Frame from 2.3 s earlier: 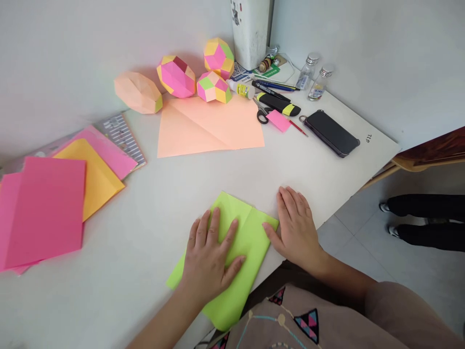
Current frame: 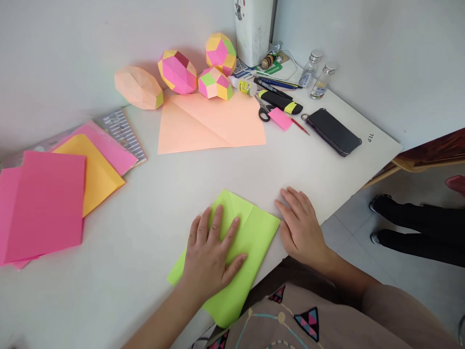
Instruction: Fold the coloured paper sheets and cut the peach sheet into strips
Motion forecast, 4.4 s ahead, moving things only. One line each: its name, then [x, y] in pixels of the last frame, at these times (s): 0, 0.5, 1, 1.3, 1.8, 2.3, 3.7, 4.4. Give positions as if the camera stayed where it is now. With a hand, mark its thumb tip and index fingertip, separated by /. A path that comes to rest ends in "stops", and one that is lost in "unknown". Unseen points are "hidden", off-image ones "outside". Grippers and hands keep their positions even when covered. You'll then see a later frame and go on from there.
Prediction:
left hand: [245, 253]/[241, 219] [243, 251]/[239, 219] [242, 252]/[239, 218] [244, 252]/[240, 219] [246, 254]/[240, 219] [245, 253]/[240, 219] [244, 252]/[240, 219] [234, 242]/[233, 211]
right hand: [284, 221]/[273, 204] [270, 216]/[276, 218] [272, 214]/[277, 220] [274, 213]/[279, 219] [275, 214]/[280, 220] [275, 213]/[279, 220] [278, 216]/[282, 217] [285, 208]/[278, 202]

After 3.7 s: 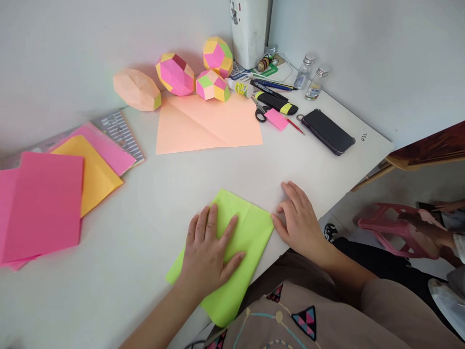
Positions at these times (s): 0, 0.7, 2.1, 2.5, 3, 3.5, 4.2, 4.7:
lime green paper sheet: [224, 255] [219, 248] [202, 204] [201, 205] [200, 205] [201, 206] [194, 206] [197, 206]
left hand: [242, 250]/[238, 217] [232, 240]/[231, 209] [210, 219]/[198, 199] [213, 218]/[197, 198] [215, 219]/[195, 198] [218, 225]/[213, 201] [220, 225]/[208, 200] [222, 226]/[209, 200]
right hand: [275, 214]/[279, 215] [281, 206]/[274, 200] [220, 185]/[199, 169] [219, 184]/[195, 169] unknown

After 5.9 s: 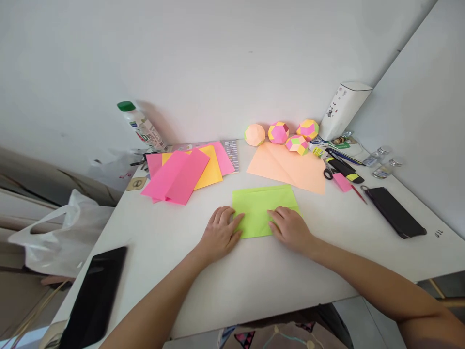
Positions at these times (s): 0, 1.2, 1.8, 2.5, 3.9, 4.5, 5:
left hand: [240, 231]/[244, 217] [229, 230]/[236, 216] [228, 235]/[233, 213] [227, 234]/[234, 213] [228, 234]/[233, 212] [229, 234]/[234, 213] [236, 234]/[245, 214]
right hand: [270, 223]/[266, 214] [248, 239]/[242, 243] [245, 237]/[232, 240] [296, 239]/[280, 239] [257, 238]/[247, 239] [298, 218]/[295, 219] [291, 208]/[287, 199]

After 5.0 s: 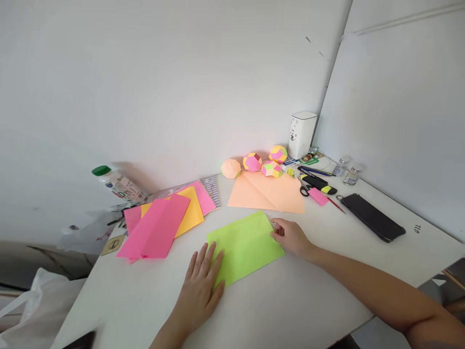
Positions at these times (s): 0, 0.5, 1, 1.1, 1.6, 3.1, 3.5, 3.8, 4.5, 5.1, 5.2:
lime green paper sheet: [244, 248] [240, 248] [237, 250] [239, 249] [239, 248] [220, 248] [230, 256] [226, 252] [239, 253] [236, 248] [236, 248]
left hand: [221, 278]/[225, 252] [228, 284]/[235, 258] [233, 279]/[233, 250] [234, 279]/[232, 250] [233, 278]/[229, 250] [197, 275]/[205, 270] [199, 275]/[202, 262] [201, 273]/[204, 258] [221, 273]/[224, 264] stops
right hand: [273, 233]/[269, 223] [269, 234]/[264, 230] [271, 236]/[264, 228] [272, 236]/[264, 227] [269, 232]/[263, 225] [271, 239]/[266, 230] [270, 252]/[265, 263] [265, 250]/[267, 252] [265, 244]/[270, 245] stops

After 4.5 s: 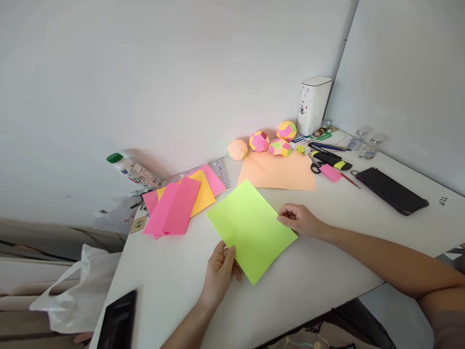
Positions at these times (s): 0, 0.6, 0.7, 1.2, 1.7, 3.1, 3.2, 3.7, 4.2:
lime green paper sheet: [251, 229] [249, 224] [249, 224] [248, 221] [249, 252] [285, 217] [284, 228] [255, 205] [244, 202]
left hand: [236, 245]/[238, 238] [237, 245]/[240, 239] [238, 245]/[241, 239] [239, 246]/[240, 236] [191, 253]/[186, 244] [215, 264]/[230, 244] [214, 268]/[229, 237] [228, 245]/[234, 236] [210, 230]/[209, 225]
right hand: [277, 219]/[282, 221] [277, 220]/[285, 222] [277, 218]/[284, 220] [278, 211]/[284, 216] [290, 294]/[293, 298] [310, 178]/[303, 180] [311, 176]/[305, 177] [305, 178]/[308, 179] [295, 192]/[299, 194]

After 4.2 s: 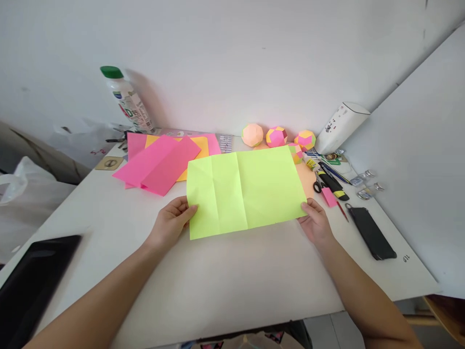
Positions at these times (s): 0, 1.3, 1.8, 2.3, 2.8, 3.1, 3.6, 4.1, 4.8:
lime green paper sheet: [246, 192] [245, 186] [245, 187] [245, 187] [235, 216] [218, 242] [226, 262] stops
left hand: [200, 206]/[198, 200] [200, 206]/[196, 207] [199, 206]/[195, 207] [199, 206]/[195, 207] [186, 220]/[179, 203] [220, 244]/[224, 222] [227, 261]/[237, 234] [227, 266]/[238, 238] [232, 282]/[247, 251]
right hand: [301, 204]/[303, 207] [306, 211]/[312, 218] [306, 211]/[311, 218] [306, 212]/[311, 218] [288, 229]/[295, 229] [281, 259]/[291, 266] [325, 200]/[321, 199] [322, 196]/[318, 193] [329, 197]/[329, 194]

